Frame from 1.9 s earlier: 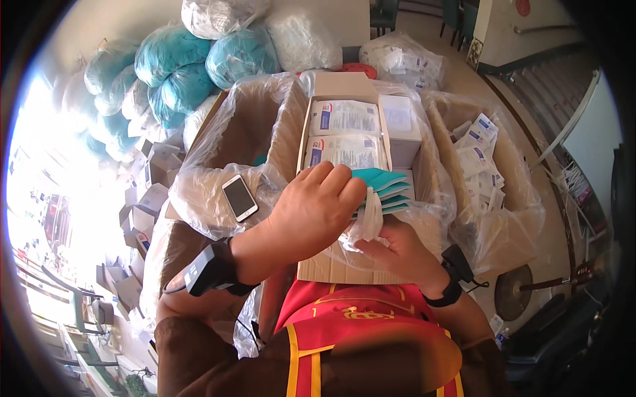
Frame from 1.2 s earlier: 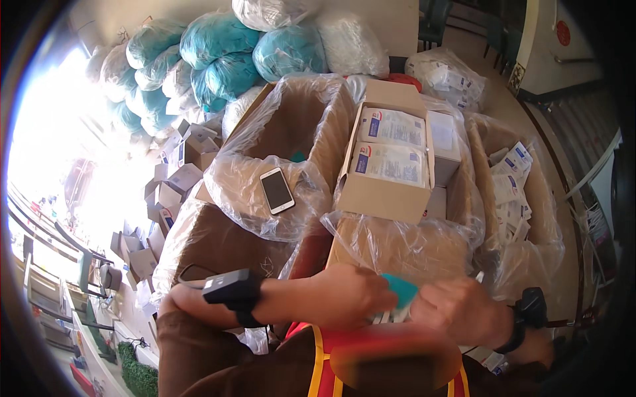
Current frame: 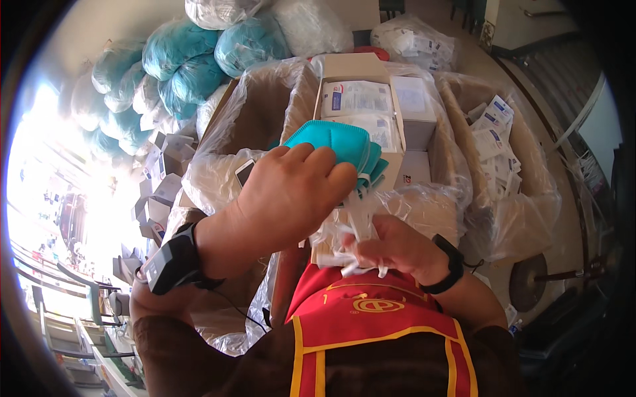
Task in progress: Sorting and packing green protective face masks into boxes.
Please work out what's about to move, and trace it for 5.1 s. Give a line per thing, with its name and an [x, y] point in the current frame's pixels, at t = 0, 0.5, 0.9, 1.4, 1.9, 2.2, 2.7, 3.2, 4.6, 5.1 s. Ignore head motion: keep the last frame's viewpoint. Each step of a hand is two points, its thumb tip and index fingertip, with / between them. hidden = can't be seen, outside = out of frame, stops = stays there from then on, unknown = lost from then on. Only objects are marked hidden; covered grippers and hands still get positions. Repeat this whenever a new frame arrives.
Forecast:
stack of teal face masks: [336, 154] [389, 239] [359, 299] [272, 207] [375, 192] [396, 199] [362, 191] [389, 262] [358, 180] [358, 289]
bundle of white elastic straps: [360, 238] [349, 299] [446, 345] [518, 241] [389, 245] [387, 248] [382, 254] [375, 315] [398, 235] [398, 348]
left hand: [328, 194]/[334, 183] [364, 286]/[371, 265] [333, 331]/[342, 320] [264, 237]/[254, 226] [375, 221]/[357, 202] [351, 216]/[356, 175] [344, 201]/[353, 190] [366, 292]/[379, 271] [343, 205]/[345, 186] [336, 315]/[348, 299]
right hand: [368, 240]/[350, 230] [358, 326]/[363, 310] [446, 369]/[436, 358] [516, 237]/[511, 237] [398, 215]/[380, 185] [415, 198]/[387, 179] [393, 253]/[371, 253] [376, 350]/[362, 321] [386, 268]/[375, 238] [397, 384]/[386, 357]

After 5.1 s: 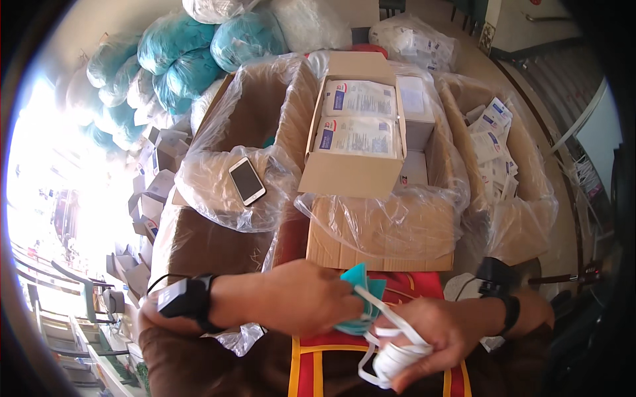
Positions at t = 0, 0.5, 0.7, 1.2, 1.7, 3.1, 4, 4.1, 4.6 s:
stack of teal face masks: [358, 298] [304, 284] [315, 225] [361, 261] [302, 234] [265, 137] [265, 137] [265, 137] hidden
bundle of white elastic straps: [397, 357] [491, 292] [469, 255] [382, 285] [449, 263] [228, 231] hidden hidden hidden
open carton of packaged masks: [358, 126] [358, 126] [358, 126] [358, 126] [358, 126] [358, 126] [359, 127] [358, 129] [360, 144]
white printed mask wrapper: [357, 137] [357, 137] [357, 137] [357, 137] [357, 137] [357, 137] [357, 137] [357, 137] [362, 157]
white printed mask wrapper: [360, 99] [360, 99] [360, 99] [360, 99] [360, 99] [360, 99] [360, 99] [360, 99] [359, 115]
left hand: [334, 322]/[347, 307] [286, 308]/[287, 290] [299, 250]/[296, 241] [340, 281]/[352, 263] [287, 237]/[281, 218] [220, 235]/[220, 216] [330, 177]/[326, 154] [347, 177]/[346, 153] [365, 192]/[360, 188]
right hand: [396, 392]/[386, 367] [485, 329]/[476, 296] [457, 267]/[457, 241] [375, 310]/[367, 287] [445, 275]/[440, 255] [317, 284]/[297, 254] [367, 148]/[366, 120] [365, 148]/[365, 120] [375, 159]/[371, 126]

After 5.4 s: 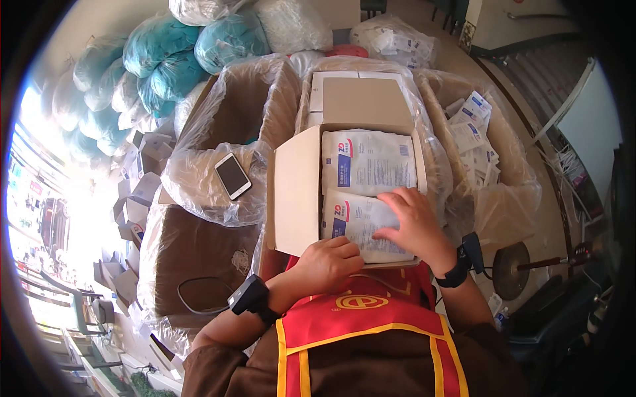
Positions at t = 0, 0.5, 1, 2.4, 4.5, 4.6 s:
white printed mask wrapper: [366, 226] [368, 224] [372, 222] [371, 240] [389, 210] [391, 212]
teal folded face mask: hidden hidden hidden hidden [282, 218] [270, 232]
left hand: [352, 271]/[352, 266] [328, 197]/[322, 190] [352, 197]/[349, 196] [338, 196]/[335, 204] [253, 177]/[253, 172] [254, 174]/[256, 176]
right hand: [379, 232]/[382, 197] [375, 209]/[382, 193] [360, 209]/[370, 201] [354, 232]/[361, 228] [367, 167]/[366, 139] [367, 168]/[367, 142]

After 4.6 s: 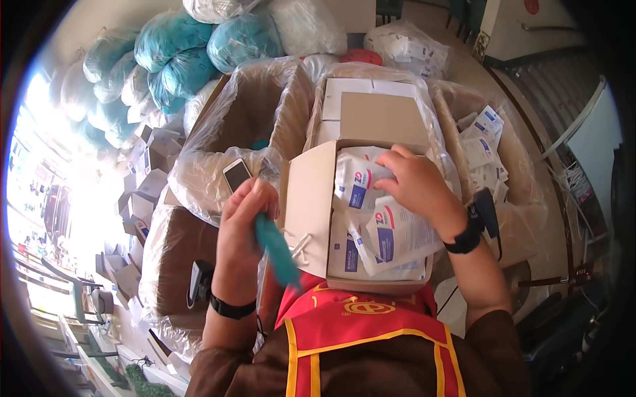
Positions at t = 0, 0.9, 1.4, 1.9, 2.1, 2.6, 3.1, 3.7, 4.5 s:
white printed mask wrapper: [399, 233] [390, 303] [404, 288] [411, 256] [411, 224] [408, 221] [408, 220] [413, 270] [400, 303]
white printed mask wrapper: [370, 181] [396, 244] [385, 253] [389, 216] [381, 198] [378, 198] [378, 196] [385, 231] hidden
white printed mask wrapper: hidden [384, 180] [384, 180] [384, 180] [384, 180] [362, 168] [363, 170] [392, 205] [391, 241]
teal folded face mask: [278, 250] [319, 237] [307, 285] [281, 265] [258, 255] [233, 256] [259, 246] [312, 256] [298, 221]
teal folded face mask: hidden [396, 239] [358, 214] [327, 193] [289, 191] [275, 199] [277, 230] [337, 252] [312, 216]
left hand: [265, 191]/[266, 193] [324, 164]/[324, 176] [353, 249]/[365, 229] [293, 199]/[295, 185] [263, 195]/[259, 181] [242, 203]/[237, 195] [223, 172]/[236, 203] [359, 205]/[352, 203] [311, 158]/[301, 164]
right hand: [379, 188]/[380, 161] [377, 283]/[377, 284] [398, 233]/[408, 230] [396, 183]/[400, 175] [382, 168]/[388, 156] [385, 170]/[387, 153] [384, 170]/[390, 157] [396, 203]/[405, 192] [397, 282]/[406, 280]

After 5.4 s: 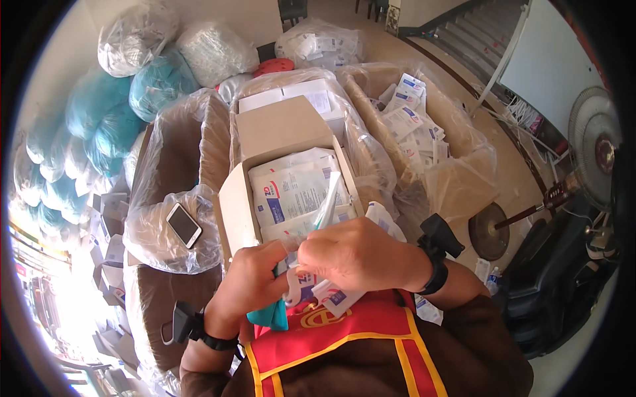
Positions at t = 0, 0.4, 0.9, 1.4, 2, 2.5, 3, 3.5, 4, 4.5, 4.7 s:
white printed mask wrapper: [340, 296] [389, 246] [437, 124] hidden hidden hidden hidden hidden hidden hidden hidden
white printed mask wrapper: hidden [379, 214] [436, 119] hidden hidden hidden hidden hidden hidden hidden hidden
white printed mask wrapper: [318, 238] [372, 188] [435, 114] hidden hidden hidden hidden hidden hidden hidden hidden
white printed mask wrapper: hidden hidden [307, 240] [307, 240] [307, 240] [313, 250] [298, 216] [308, 229] [305, 241] [338, 240] [326, 240]
teal folded face mask: [266, 313] [265, 284] [242, 252] [249, 265] [236, 272] [189, 295] [267, 286] [268, 269] [257, 296] [197, 289] [187, 290]
teal folded face mask: [320, 220] [300, 197] [257, 160] [261, 201] [235, 269] hidden hidden hidden hidden hidden hidden
teal folded face mask: hidden hidden hidden hidden hidden hidden hidden [310, 233] [295, 234] [202, 222] [188, 239]
left hand: [294, 272]/[296, 253] [266, 233]/[271, 220] [237, 188]/[240, 181] [228, 184]/[243, 179] [184, 215]/[217, 235] [158, 240]/[163, 244] [282, 238]/[279, 235] [262, 202]/[261, 215] [281, 248]/[275, 225] [174, 233]/[175, 225] [164, 245]/[163, 234]
right hand: [305, 270]/[320, 262] [398, 160]/[403, 164] [457, 102]/[456, 103] [287, 184]/[276, 168] [248, 275]/[238, 263] [304, 238]/[296, 220] [297, 236]/[303, 227] [305, 289]/[305, 286] [308, 233]/[312, 226] [345, 206]/[354, 204] [311, 208]/[309, 190]

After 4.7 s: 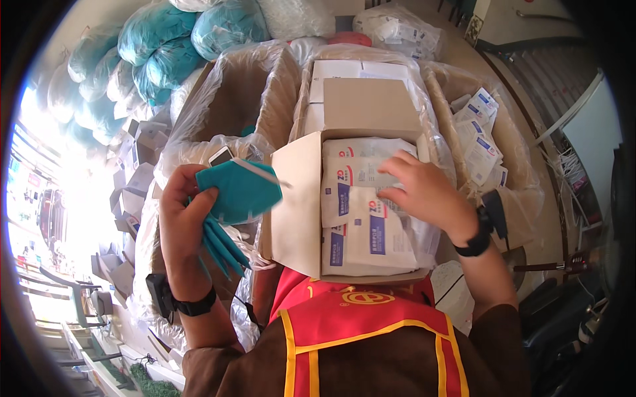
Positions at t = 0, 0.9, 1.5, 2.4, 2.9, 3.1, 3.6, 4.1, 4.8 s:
white printed mask wrapper: [390, 233] [383, 223] [377, 272] [382, 243] [364, 287] [374, 279] [391, 259] [398, 264] [391, 279]
white printed mask wrapper: hidden hidden hidden hidden [368, 216] [368, 216] [354, 238] [364, 234] [403, 223]
teal folded face mask: [224, 246] [234, 247] [272, 245] [282, 237] [296, 241] [278, 243] [256, 246] [311, 261] [324, 236]
teal folded face mask: [240, 191] [262, 213] [308, 234] [306, 206] [304, 235] hidden hidden hidden hidden
left hand: [211, 190]/[213, 178] [232, 182]/[237, 176] [291, 200]/[288, 196] [267, 178]/[270, 182] [279, 167]/[293, 191] [236, 168]/[248, 194] [263, 189]/[253, 194] [350, 221]/[345, 213] [339, 163]/[336, 176]
right hand: [384, 196]/[388, 176] [370, 192]/[372, 171] [330, 233]/[334, 229] [364, 216]/[368, 200] [324, 249]/[333, 242] [342, 245]/[344, 228] [367, 233]/[369, 215] [379, 225]/[386, 215] [372, 262]/[379, 264]

